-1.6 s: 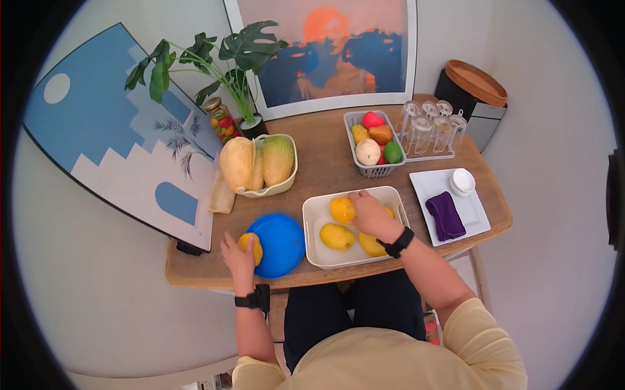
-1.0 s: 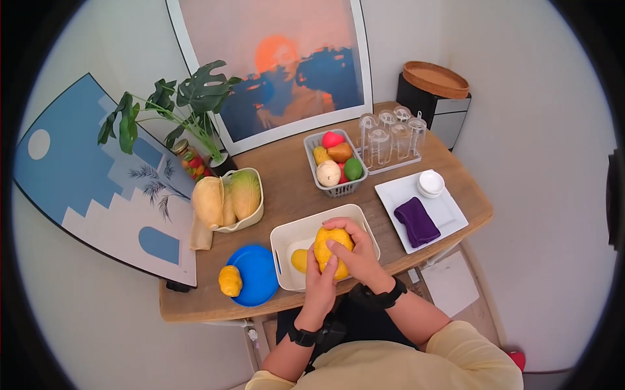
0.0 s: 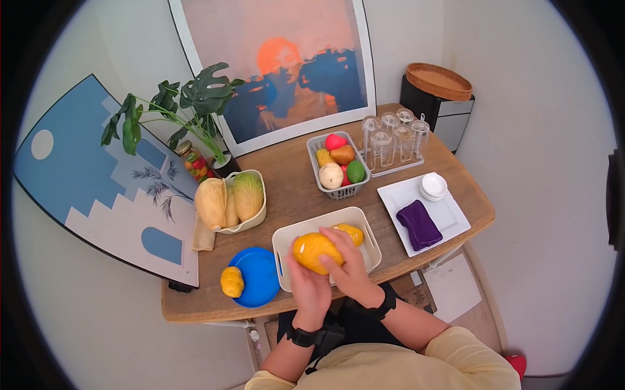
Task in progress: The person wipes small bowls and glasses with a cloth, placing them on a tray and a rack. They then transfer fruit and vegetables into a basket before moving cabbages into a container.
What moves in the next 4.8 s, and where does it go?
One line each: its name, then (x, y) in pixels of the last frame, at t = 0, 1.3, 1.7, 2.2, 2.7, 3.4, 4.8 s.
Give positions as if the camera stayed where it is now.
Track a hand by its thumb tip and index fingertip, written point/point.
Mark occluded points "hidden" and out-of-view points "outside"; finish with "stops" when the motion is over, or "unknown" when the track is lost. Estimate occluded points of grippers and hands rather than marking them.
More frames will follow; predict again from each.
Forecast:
yellow potato: (316, 253) (245, 278) (249, 282) (241, 286) (243, 293) stops
yellow potato: hidden (333, 264) (336, 262) (333, 250) (341, 268) (338, 253) (304, 270)
left hand: (299, 252)/(308, 240) (254, 278)/(232, 264) (258, 284)/(241, 275) (255, 278)/(234, 268) (344, 276)/(343, 253) (340, 266)/(319, 239) (319, 279)/(291, 252)
right hand: (323, 256)/(323, 232) (326, 265)/(326, 241) (337, 275)/(333, 252) (335, 263)/(331, 233) (340, 246)/(339, 235) (334, 247)/(336, 229) (317, 266)/(309, 248)

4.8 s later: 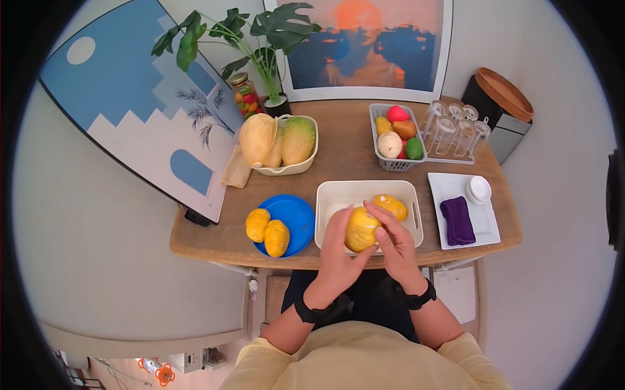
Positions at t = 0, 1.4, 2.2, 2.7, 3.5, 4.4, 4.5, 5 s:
yellow potato: (362, 229) (295, 241) stops
yellow potato: (391, 207) (379, 214) (377, 211) (399, 219) (389, 218) (288, 205) (290, 210) (296, 212)
left hand: (368, 244)/(350, 206) (286, 234)/(263, 224) (354, 209)/(367, 199) (396, 234)/(382, 200) (370, 214)/(364, 189) (283, 220)/(286, 189) (281, 223)/(290, 196) (287, 220)/(295, 197)
right hand: (376, 229)/(371, 207) (381, 225)/(377, 202) (392, 217)/(391, 196) (406, 203)/(409, 187) (393, 218)/(391, 194) (352, 228)/(352, 208) (347, 235)/(347, 213) (349, 229)/(345, 206)

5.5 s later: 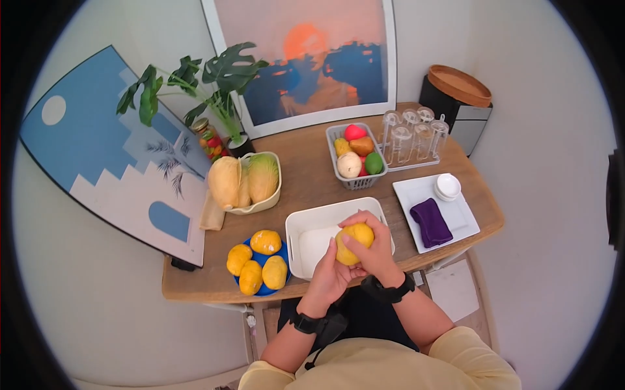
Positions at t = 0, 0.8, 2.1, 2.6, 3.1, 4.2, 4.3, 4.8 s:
yellow potato: (238, 259) (238, 259) (238, 259) (238, 259) (238, 259) (242, 254) (257, 248) (290, 192)
yellow potato: (251, 277) (251, 277) (251, 277) (251, 277) (251, 277) (259, 276) (273, 268) (308, 199)
yellow potato: (274, 272) (274, 272) (274, 272) (274, 272) (274, 272) (282, 266) (298, 259) (327, 188)
yellow potato: (266, 242) (266, 242) (266, 242) (266, 242) (266, 242) (273, 233) (287, 226) (314, 166)
yellow potato: (354, 243) (353, 245) (358, 244) (282, 252) (258, 254) (262, 247) (277, 240) (307, 175)
blue plate: (263, 265) (263, 265) (263, 265) (263, 265) (263, 265) (270, 260) (284, 254) (311, 188)
white plastic tub: (339, 239) (339, 239) (339, 239) (339, 239) (339, 239) (349, 241) (365, 242) (378, 249)
left hand: (329, 239)/(355, 236) (324, 239)/(348, 232) (333, 241)/(345, 233) (296, 253)/(276, 239) (256, 263)/(264, 246) (252, 281)/(245, 272) (266, 275)/(258, 266) (296, 208)/(289, 201)
right hand: (345, 235)/(347, 224) (350, 234)/(351, 220) (350, 246)/(354, 226) (335, 264)/(334, 246) (344, 258)/(343, 251) (401, 245)/(396, 229) (416, 244)/(412, 226) (429, 253)/(426, 235)

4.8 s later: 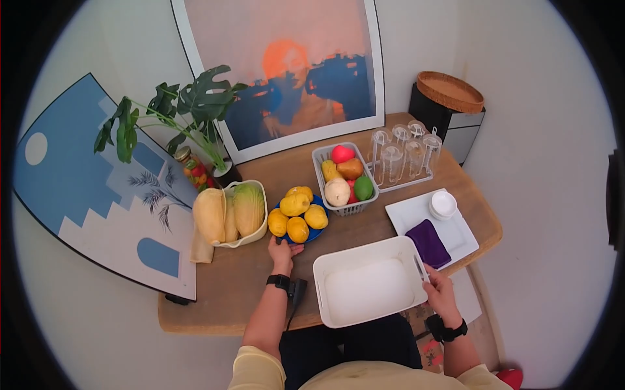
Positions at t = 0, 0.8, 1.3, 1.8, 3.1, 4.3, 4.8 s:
yellow potato: (277, 222) (277, 201) stops
yellow potato: (297, 229) (296, 206) stops
yellow potato: (315, 216) (313, 196) stops
yellow potato: (301, 194) (300, 175) stops
yellow potato: (294, 204) (293, 183) stops
blue plate: (299, 217) (296, 198) stops
white plastic tub: (371, 281) (332, 267) (332, 268) (319, 278) stops
pale green colander: (234, 214) (233, 215) (229, 252) (229, 282) stops
pale yellow cabbage: (209, 214) (208, 216) (205, 254) (202, 291) (204, 281) (298, 266) (307, 274)
green napa cabbage: (248, 209) (247, 208) (244, 245) (244, 278) (240, 272) (340, 246) (348, 251)
light green napa cabbage: (230, 220) (230, 221) (226, 259) (226, 292) (222, 263) (317, 228) (307, 252)
left hand: (285, 239)/(278, 231) (237, 240)/(234, 245) (234, 283)/(232, 275) (192, 330)/(185, 324) (180, 280)/(203, 271) (277, 284)/(289, 264) (309, 305)/(296, 273)
right hand: (425, 283)/(422, 264) (382, 267)/(384, 246) (378, 282)/(381, 257) (355, 267)/(362, 246) (240, 258)/(242, 268) (354, 254)/(338, 245) (344, 276)/(360, 230)

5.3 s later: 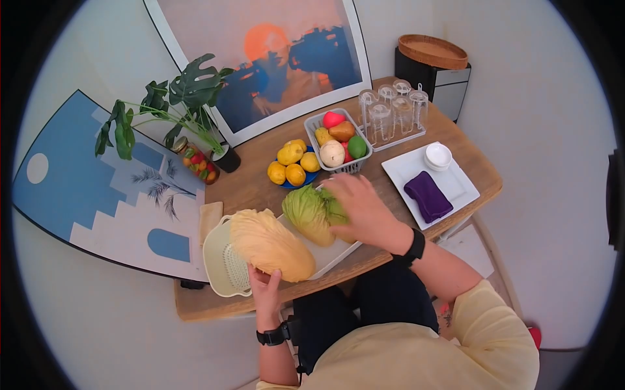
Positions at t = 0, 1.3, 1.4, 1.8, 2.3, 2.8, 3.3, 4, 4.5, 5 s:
white plastic tub: (325, 240) (325, 240) (325, 240) (319, 230) (320, 229) (320, 229) (329, 222) stops
pale green colander: (237, 254) (231, 247) (227, 233) (237, 198) (240, 206) stops
pale yellow cabbage: (270, 245) (288, 241) (288, 241) (288, 241) (288, 241) (288, 241) (291, 225) (299, 232) (313, 230) (308, 247)
green napa cabbage: (339, 210) (348, 209) (348, 209) (348, 209) (348, 209) (348, 209) (355, 209) (351, 204) stops
light green napa cabbage: (309, 214) (309, 214) (309, 214) (309, 214) (309, 214) (309, 214) (315, 201) (293, 188) stops
left hand: (284, 270)/(259, 247) (248, 282)/(243, 279) (242, 268)/(238, 265) (250, 224)/(245, 224) (253, 239)/(248, 236) (296, 265)/(263, 250) (309, 246)/(279, 229) (263, 245)/(281, 225) (332, 270)/(299, 242) (309, 289)/(311, 259)
right hand: (338, 227)/(330, 181) (344, 267)/(339, 251) (347, 268)/(343, 251) (344, 264)/(341, 251) (347, 262)/(342, 250) (368, 236)/(380, 204) (371, 239)/(383, 207) (315, 253)/(329, 203) (321, 239)/(326, 214) (328, 228)/(321, 224)

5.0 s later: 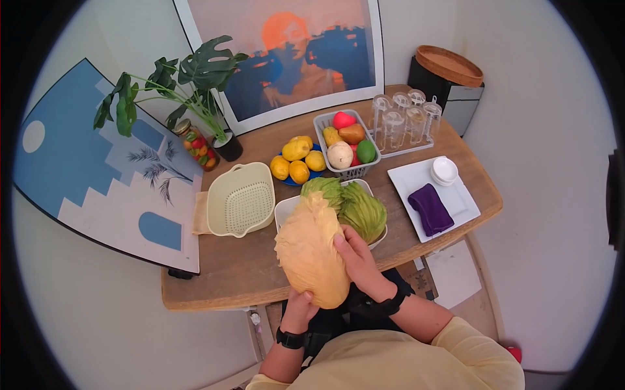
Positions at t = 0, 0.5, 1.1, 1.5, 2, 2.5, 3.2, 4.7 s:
pale yellow cabbage: (313, 252) (310, 263) (320, 280) (323, 278) (321, 283) (296, 265) (308, 280) (298, 267)
left hand: (308, 294)/(311, 262) (297, 306)/(307, 271) (297, 306)/(310, 276) (283, 298)/(303, 279) (279, 273)/(305, 268) (246, 272)/(264, 248) (272, 274)/(281, 250) (300, 293)/(280, 261)
right hand: (337, 234)/(328, 229) (333, 217)/(326, 211) (308, 252)/(301, 244) (325, 226)/(316, 235) (322, 241)/(315, 250) (332, 236)/(320, 231) (308, 256)/(306, 243) (319, 281)/(320, 231)

